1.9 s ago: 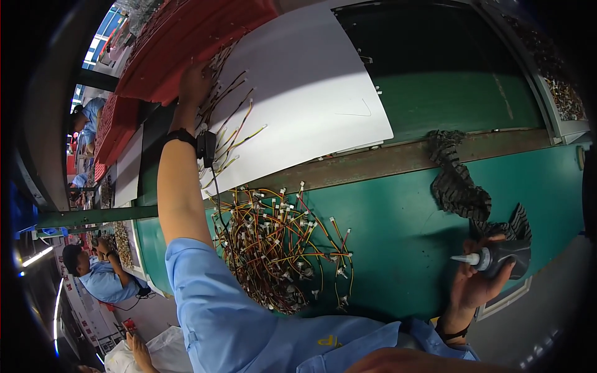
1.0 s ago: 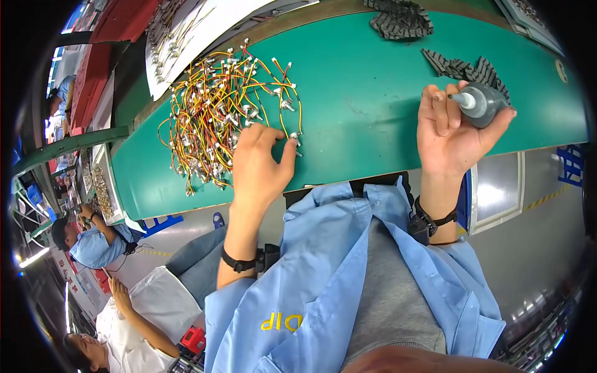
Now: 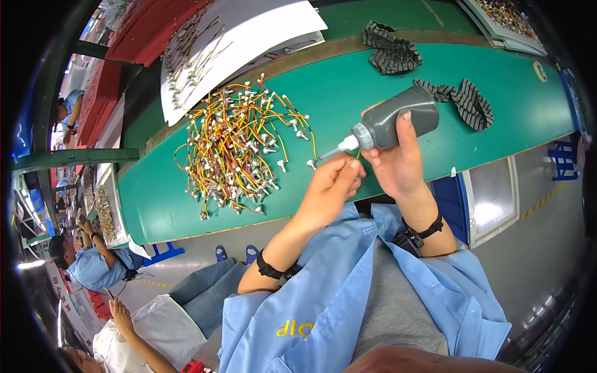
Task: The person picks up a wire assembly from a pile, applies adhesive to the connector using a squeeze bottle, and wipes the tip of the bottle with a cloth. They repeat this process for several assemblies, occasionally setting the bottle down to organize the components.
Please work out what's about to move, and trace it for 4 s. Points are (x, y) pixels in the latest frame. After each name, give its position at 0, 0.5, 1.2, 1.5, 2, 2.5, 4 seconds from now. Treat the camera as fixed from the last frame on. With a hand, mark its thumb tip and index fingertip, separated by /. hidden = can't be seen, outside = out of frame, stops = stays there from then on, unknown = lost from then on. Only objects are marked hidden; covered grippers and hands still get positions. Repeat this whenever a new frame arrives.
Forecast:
dark squeeze bottle with nozzle: (396, 119) (370, 84) (441, 88) (406, 79) (434, 99) (453, 91) (457, 72)
wire assembly with potentiometer: (334, 135) (356, 144) (351, 72) (354, 90) (338, 92) (319, 82) (362, 49)
left hand: (353, 165)/(358, 170) (364, 160)/(368, 144) (356, 115)/(358, 98) (363, 128)/(367, 118) (355, 127)/(355, 109) (342, 114)/(344, 100) (373, 89)/(374, 83)
right hand: (409, 109)/(372, 111) (367, 73)/(348, 87) (453, 86)/(411, 71) (408, 79)/(376, 81) (461, 124)/(421, 80) (480, 108)/(447, 73) (470, 64)/(441, 63)

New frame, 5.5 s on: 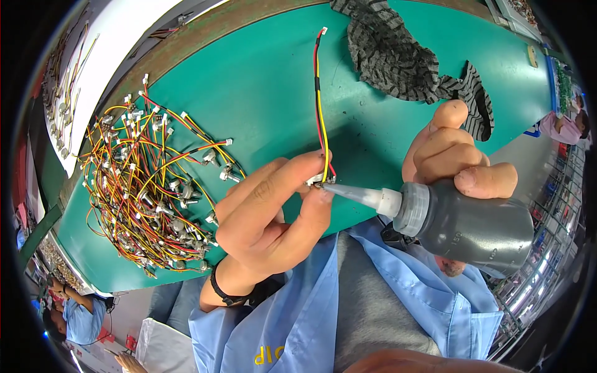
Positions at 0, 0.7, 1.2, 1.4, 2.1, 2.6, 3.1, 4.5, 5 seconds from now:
dark squeeze bottle with nozzle: (465, 224) (467, 222) (468, 222) (469, 222) (469, 220) (469, 202) (489, 144) (486, 136) (481, 187)
wire assembly with potentiometer: (318, 101) (319, 100) (315, 100) (315, 100) (312, 100) (318, 99) (351, 96) hidden hidden
left hand: (320, 186)/(313, 150) (317, 190)/(311, 151) (316, 189)/(308, 153) (315, 190)/(306, 154) (310, 191)/(303, 154) (308, 189)/(307, 148) (238, 203)/(217, 149) unknown
right hand: (435, 289)/(468, 174) (440, 288)/(471, 172) (443, 284)/(469, 174) (439, 290)/(463, 178) (449, 285)/(470, 176) (443, 262)/(465, 151) (508, 153)/(484, 99) (502, 155)/(483, 103) (508, 196)/(481, 149)

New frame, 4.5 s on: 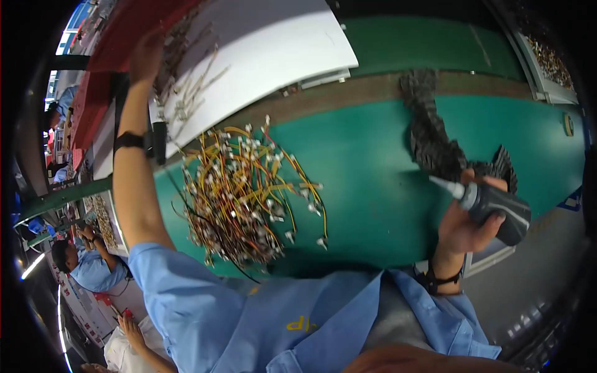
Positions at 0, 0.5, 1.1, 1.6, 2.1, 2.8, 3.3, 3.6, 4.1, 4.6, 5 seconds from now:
dark squeeze bottle with nozzle: (493, 208) (483, 244) (464, 237) (450, 259) (433, 283) stops
wire assembly with potentiometer: hidden hidden (258, 239) (357, 186) (367, 194) (373, 193) (372, 191) (371, 191) stops
left hand: (162, 38)/(158, 34) (313, 221)/(307, 212) (282, 252)/(283, 246) (359, 236)/(361, 222) (365, 246)/(367, 234) (362, 247)/(361, 233) stops
right hand: (503, 222)/(494, 183) (503, 253)/(484, 216) (477, 237)/(453, 221) (458, 274)/(449, 220) (406, 307)/(431, 259) (399, 304)/(429, 259) (400, 304)/(428, 261) (400, 306)/(428, 262) stops

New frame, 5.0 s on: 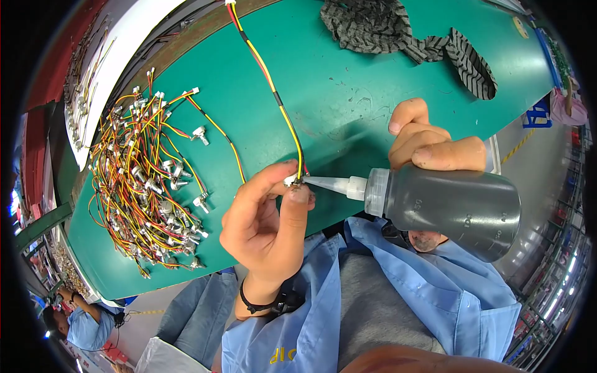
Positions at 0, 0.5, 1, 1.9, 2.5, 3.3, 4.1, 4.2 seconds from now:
dark squeeze bottle with nozzle: (443, 204) (444, 203) (446, 203) (466, 149) (474, 155) (472, 137) (475, 122) (473, 126)
wire assembly with potentiometer: (277, 98) (276, 98) (275, 98) (276, 98) (82, 42) (104, 26) hidden hidden
left hand: (296, 189)/(287, 165) (295, 191)/(285, 164) (294, 191)/(284, 163) (286, 197)/(282, 163) (62, 72)/(64, 60) (85, 45)/(85, 43) (208, 183)/(194, 172) (222, 191)/(208, 180)
right hand: (406, 263)/(415, 163) (395, 261)/(421, 153) (400, 259)/(421, 154) (456, 176)/(437, 97) (480, 180)/(445, 106) (485, 156)/(453, 99) (516, 146)/(465, 109) (513, 146)/(461, 113)

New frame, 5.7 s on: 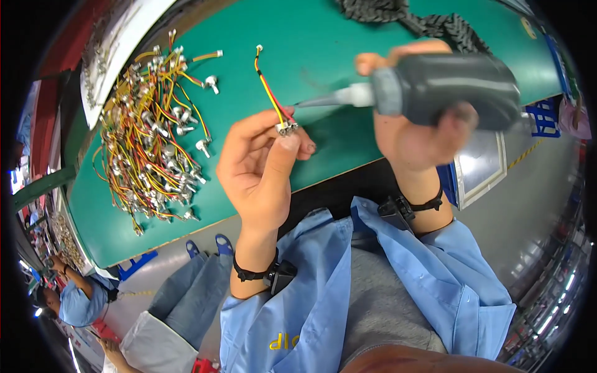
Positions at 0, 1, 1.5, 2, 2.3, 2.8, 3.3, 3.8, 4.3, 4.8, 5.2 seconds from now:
dark squeeze bottle with nozzle: (440, 90) (429, 131) (431, 131) (432, 131) (432, 130) (435, 130) (439, 129) (437, 121) (451, 89) (445, 85) (452, 83)
wire assembly with potentiometer: (267, 89) (278, 91) (278, 90) (280, 94) (278, 93) (275, 96) (274, 96) (274, 94) (256, 77) (109, 1) outside
left hand: (293, 136)/(283, 113) (302, 146)/(287, 121) (304, 149)/(289, 120) (303, 148)/(290, 123) (301, 148)/(289, 123) (300, 148)/(286, 121) (299, 152)/(283, 121) (296, 151)/(285, 121) (258, 143)/(247, 104) (87, 27)/(88, 20) (102, 20)/(105, 14)
right hand: (472, 107)/(400, 40) (466, 203)/(411, 86) (462, 201)/(416, 86) (455, 201)/(413, 94) (456, 199)/(416, 95) (458, 193)/(418, 92) (456, 202)/(416, 101) (462, 170)/(420, 81) (487, 101)/(446, 63) (475, 91)/(427, 66) (479, 90)/(434, 68)

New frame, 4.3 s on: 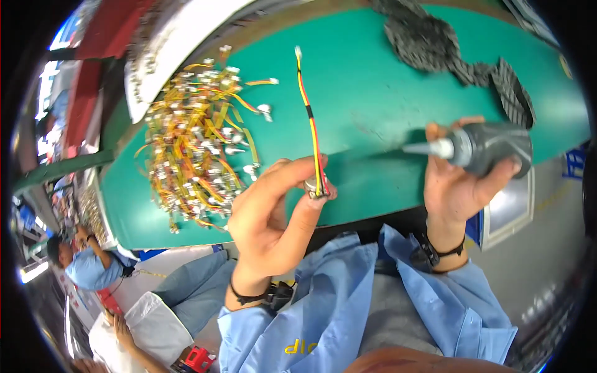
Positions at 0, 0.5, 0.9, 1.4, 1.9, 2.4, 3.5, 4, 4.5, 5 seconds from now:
dark squeeze bottle with nozzle: (485, 149) (479, 145) (486, 143) (487, 147) (483, 147) (485, 163) (519, 177) (545, 200) (549, 171) (549, 177)
gray striped cloth: (443, 54) (443, 54) (443, 54) (443, 54) (443, 54) (443, 54) (443, 54) (481, 76) (481, 110) (481, 117)
wire assembly with potentiometer: (311, 117) outside outside hidden hidden hidden hidden hidden hidden hidden
wire assembly with potentiometer: (243, 101) (243, 101) (243, 101) (243, 101) (243, 101) (281, 99) (352, 99) (419, 114) stops
left hand: (307, 186)/(302, 149) (135, 23)/(136, 16) (151, 16)/(153, 10) (150, 22)/(148, 19) (250, 125)/(248, 113) (293, 136)/(294, 125) (397, 130)/(397, 109) (510, 100)/(502, 90) (517, 105)/(515, 117) (504, 127)/(497, 130)
right hand: (515, 166)/(485, 121) (506, 154)/(466, 124) (509, 153)/(473, 126) (518, 156)/(471, 123) (525, 161)/(471, 143) (515, 161)/(479, 171) (537, 185)/(516, 169) (555, 209)/(541, 183) (559, 172)/(544, 152) (558, 179)/(546, 158)

